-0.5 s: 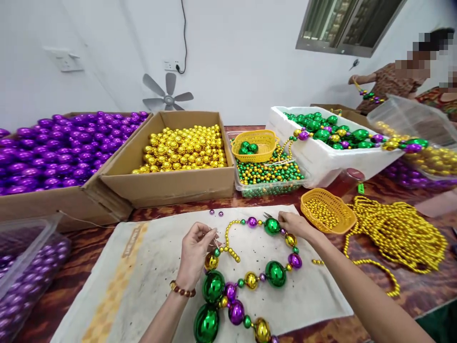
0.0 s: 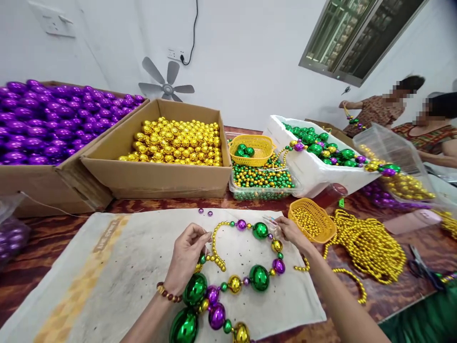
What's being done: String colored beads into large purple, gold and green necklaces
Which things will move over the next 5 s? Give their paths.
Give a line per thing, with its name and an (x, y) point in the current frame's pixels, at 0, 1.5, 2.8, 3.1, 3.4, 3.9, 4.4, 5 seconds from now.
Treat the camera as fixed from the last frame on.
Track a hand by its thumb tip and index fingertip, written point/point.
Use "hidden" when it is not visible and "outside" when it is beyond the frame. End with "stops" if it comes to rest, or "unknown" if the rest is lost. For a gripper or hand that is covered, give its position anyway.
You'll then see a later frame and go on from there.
large purple, gold and green bead necklace: (232, 281) (226, 290) (237, 291) (237, 291) (230, 287) (208, 266) (203, 260) (204, 258)
small pink-handled scissors: (273, 223) (222, 255) hidden hidden (274, 231) stops
blue lighter: hidden (271, 228) hidden (245, 222) (225, 230) (210, 196) (198, 192) (193, 189)
right hand: (276, 223)/(275, 226) (225, 260)/(221, 264) unknown

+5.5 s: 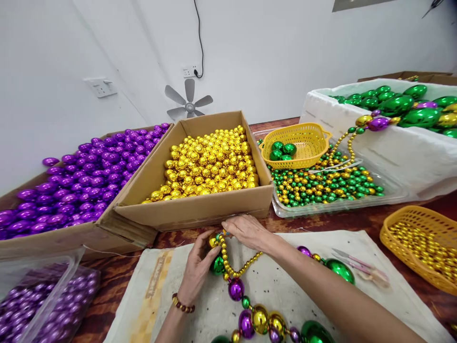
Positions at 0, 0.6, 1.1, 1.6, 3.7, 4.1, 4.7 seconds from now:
large purple, gold and green bead necklace: (260, 311) (259, 312) (273, 324) outside outside outside outside
blue lighter: (226, 230) (230, 229) (345, 236) (364, 248) stops
left hand: (218, 247)/(217, 233) (218, 247)/(215, 233) (210, 273)/(207, 250) outside/(166, 305) outside outside (140, 342)/(159, 321)
right hand: (224, 223)/(230, 237) (229, 224)/(234, 236) (351, 241)/(344, 237) (257, 303)/(257, 297) unknown

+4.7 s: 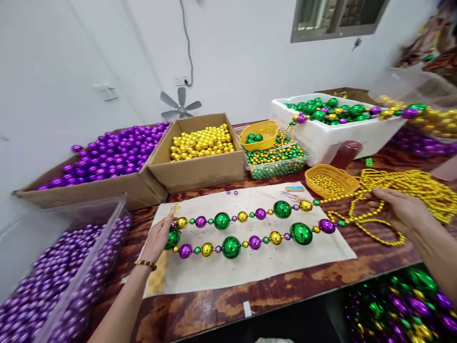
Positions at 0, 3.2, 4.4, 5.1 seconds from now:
large purple, gold and green bead necklace: (253, 230) (231, 233) (223, 235) (231, 233)
left hand: (174, 216)/(178, 222) (158, 241)/(160, 240) (173, 238)/(173, 233) (174, 241)/(173, 236)
right hand: (370, 194)/(369, 191) (266, 227)/(263, 222) (259, 212)/(256, 211) (258, 212)/(254, 211)

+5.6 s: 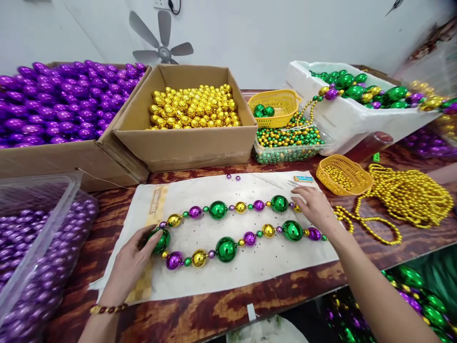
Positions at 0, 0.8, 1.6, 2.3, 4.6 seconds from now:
left hand: (161, 234)/(158, 227) (136, 258)/(129, 245) (159, 251)/(139, 237) (160, 250)/(147, 236) unknown
right hand: (294, 197)/(291, 192) (305, 200)/(301, 197) (307, 244)/(298, 236) (283, 255)/(275, 251) (324, 210)/(317, 204)

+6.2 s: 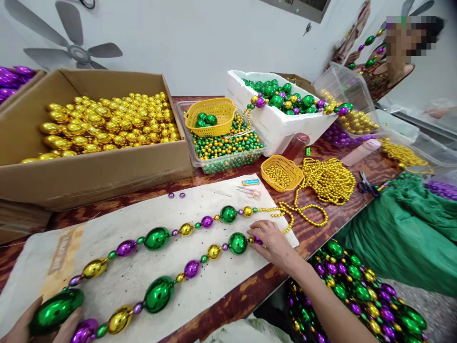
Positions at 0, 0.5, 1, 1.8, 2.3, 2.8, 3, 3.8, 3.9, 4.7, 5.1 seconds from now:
right hand: (253, 244)/(248, 234) (238, 254)/(232, 238) (227, 256)/(221, 251) (212, 263)/(208, 255) (202, 272)/(198, 265) (180, 293)/(176, 283) (176, 295)/(174, 291) (126, 331)/(132, 324) (119, 338)/(127, 325) outside outside

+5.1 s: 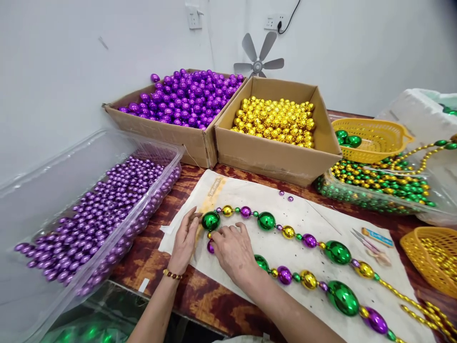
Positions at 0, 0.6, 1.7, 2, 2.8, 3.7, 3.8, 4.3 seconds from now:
left hand: (197, 220)/(197, 208) (207, 222)/(205, 208) (228, 210)/(230, 201) (228, 211)/(233, 203) (231, 212)/(233, 204) (269, 219)/(272, 218) (269, 219)/(272, 217) (271, 220)/(274, 214)
right hand: (214, 241)/(213, 240) (215, 234)/(212, 220) (233, 229)/(236, 208) (238, 227)/(236, 206) (250, 230)/(257, 209) (299, 226)/(294, 221) (298, 228)/(295, 219) (397, 245)/(388, 244)

